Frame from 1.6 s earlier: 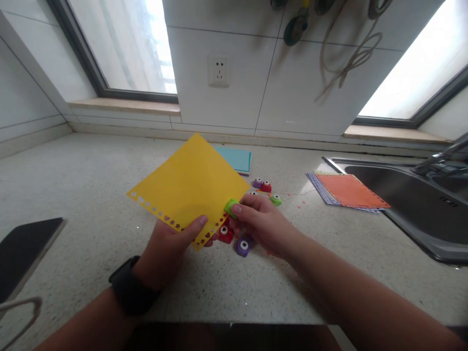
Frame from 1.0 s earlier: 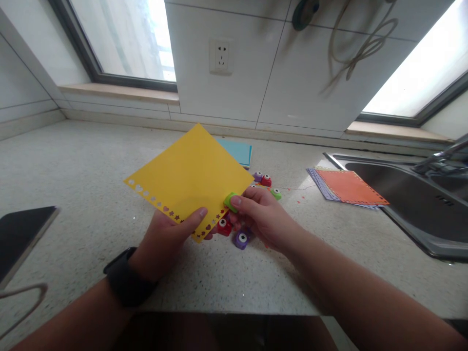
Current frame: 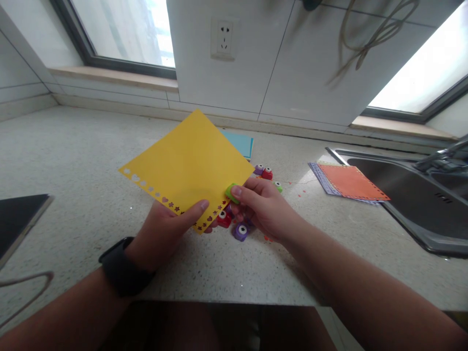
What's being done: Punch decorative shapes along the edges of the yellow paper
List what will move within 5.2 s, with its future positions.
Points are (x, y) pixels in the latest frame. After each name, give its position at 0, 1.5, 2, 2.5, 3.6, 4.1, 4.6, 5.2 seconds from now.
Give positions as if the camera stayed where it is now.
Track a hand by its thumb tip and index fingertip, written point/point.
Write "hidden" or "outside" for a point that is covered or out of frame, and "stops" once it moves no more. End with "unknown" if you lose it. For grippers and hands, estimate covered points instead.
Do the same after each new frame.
yellow paper sheet: (190, 169) (187, 163) (199, 173) (207, 178) (211, 180) (212, 180) (214, 180) (208, 180)
green craft punch: (233, 192) (256, 171) (254, 168) hidden hidden hidden hidden hidden
left hand: (210, 202)/(209, 190) (205, 197)/(203, 182) (202, 197)/(206, 182) (206, 200)/(210, 187) stops
right hand: (228, 189)/(232, 199) (258, 162)/(258, 177) (252, 167)/(250, 173) unknown

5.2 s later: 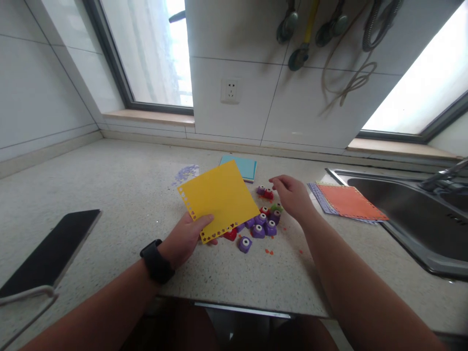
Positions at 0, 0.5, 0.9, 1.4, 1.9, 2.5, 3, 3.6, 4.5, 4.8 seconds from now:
yellow paper sheet: (218, 200) (206, 191) (203, 191) (200, 189) (202, 190) (204, 190) (204, 190) (194, 186) stops
purple craft punch: (260, 191) (260, 191) (260, 191) (260, 191) (260, 191) (260, 197) (269, 183) (264, 190) (260, 199) (254, 199)
left hand: (215, 216)/(220, 208) (208, 209)/(208, 200) (207, 208)/(207, 200) (205, 208)/(204, 199) (206, 208)/(206, 200) (207, 209)/(207, 200) (208, 209)/(207, 200) (208, 209)/(204, 200) (209, 210)/(206, 205) (210, 210)/(208, 204)
right hand: (274, 181)/(269, 184) (277, 186)/(272, 186) (274, 187)/(269, 188) (281, 183)/(276, 183) (260, 194)/(256, 186) (262, 197)/(257, 198) (272, 178)/(269, 183) (263, 196)/(262, 186) (254, 210)/(256, 194) (249, 203)/(248, 196)

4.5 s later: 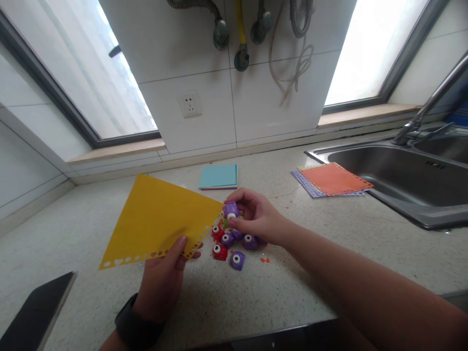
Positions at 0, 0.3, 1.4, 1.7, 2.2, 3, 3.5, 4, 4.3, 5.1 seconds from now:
yellow paper sheet: (159, 219) (164, 219) (180, 213) (182, 214) (183, 215) (181, 215) stops
purple craft punch: (231, 212) (226, 212) (216, 225) (216, 225) (215, 227) stops
left hand: (188, 236)/(185, 231) (189, 236)/(186, 230) (196, 239)/(193, 227) (197, 239)/(195, 226) (198, 240)/(196, 227) (199, 241)/(196, 227) (199, 241)/(197, 229) (199, 242)/(197, 228) (199, 242)/(199, 229) (200, 242)/(199, 233)
right hand: (226, 226)/(228, 206) (222, 219)/(222, 210) (215, 220)/(218, 227) stops

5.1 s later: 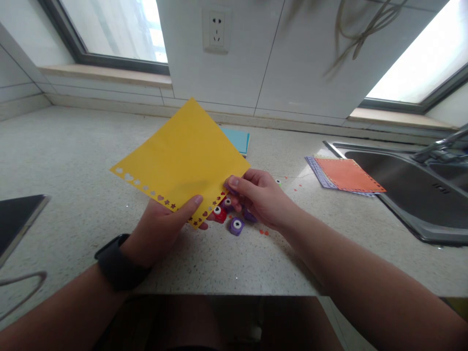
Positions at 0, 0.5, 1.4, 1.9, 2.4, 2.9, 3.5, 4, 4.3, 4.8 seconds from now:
yellow paper sheet: (184, 161) (184, 160) (180, 163) (192, 170) (193, 167) (171, 157) (175, 160) (177, 160) (180, 163) (166, 163)
purple craft punch: (230, 184) (230, 183) (259, 157) (255, 175) (254, 177) hidden hidden hidden hidden hidden
purple craft punch: (227, 203) (227, 203) (227, 203) (227, 203) (227, 203) (227, 203) (227, 203) (230, 194) (249, 158) (269, 154)
left hand: (204, 198)/(204, 188) (206, 199)/(204, 190) (198, 193)/(195, 184) (201, 195)/(199, 183) (197, 192)/(197, 184) (185, 182)/(182, 178) (187, 183)/(185, 178) (188, 186)/(185, 178) (190, 187)/(185, 175) (186, 191)/(188, 181)
right hand: (226, 178)/(231, 188) (226, 179)/(229, 188) (259, 151)/(255, 157) (259, 167)/(258, 173) (256, 167)/(251, 174) (242, 178)/(244, 168) (233, 192)/(232, 186) (226, 199)/(229, 191) (246, 161)/(248, 167) (261, 165)/(265, 147)

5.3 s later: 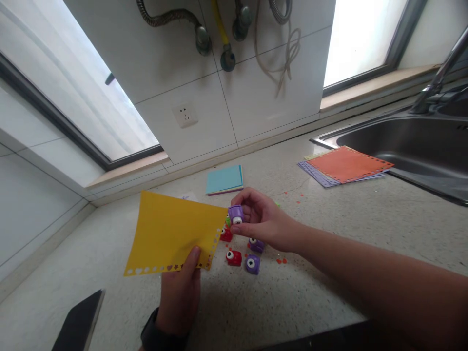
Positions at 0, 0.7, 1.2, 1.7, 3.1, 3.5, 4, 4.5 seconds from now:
yellow paper sheet: (173, 234) (176, 232) (181, 230) (186, 227) (190, 228) (190, 228) (188, 228) (184, 230)
purple craft punch: (235, 215) (231, 219) (227, 225) (227, 227) (229, 228) (228, 227) (227, 230) (236, 212)
right hand: (231, 235)/(238, 209) (226, 231)/(229, 217) (224, 225)/(226, 229) (222, 225)/(230, 228) (223, 225)/(231, 228) (224, 225)/(231, 228) (222, 226)/(227, 228) (231, 204)/(238, 212)

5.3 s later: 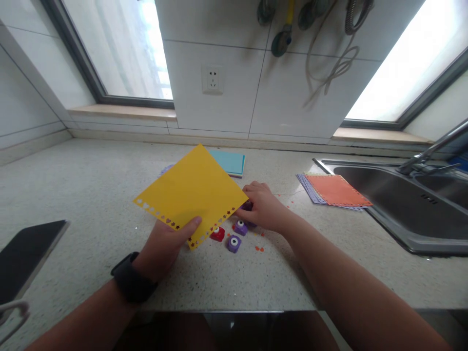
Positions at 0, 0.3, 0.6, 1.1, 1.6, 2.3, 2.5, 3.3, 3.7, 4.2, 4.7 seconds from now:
yellow paper sheet: (193, 194) (194, 195) (194, 194) (198, 196) (202, 196) (200, 196) (200, 196) (191, 191) (173, 184) (174, 184) (177, 185)
red craft punch: (217, 234) (217, 234) (217, 234) (217, 234) (217, 234) (217, 234) (217, 234) (217, 234) (217, 234) (220, 219) (250, 178)
left hand: (201, 215)/(201, 204) (202, 216)/(203, 206) (202, 216)/(203, 208) (202, 214)/(203, 203) (204, 219)/(205, 208) (204, 220)/(206, 209) (204, 220)/(206, 208) (199, 213)/(197, 203) (191, 207)/(187, 205) stops
right hand: (232, 210)/(241, 209) (232, 216)/(237, 211) (232, 216)/(236, 216) (243, 186)/(238, 194) (238, 195)/(240, 198) (246, 182)/(242, 192) (248, 182)/(245, 190) (259, 182)/(257, 185) (230, 206)/(229, 206) (219, 217)/(223, 218) (252, 177)/(255, 174)

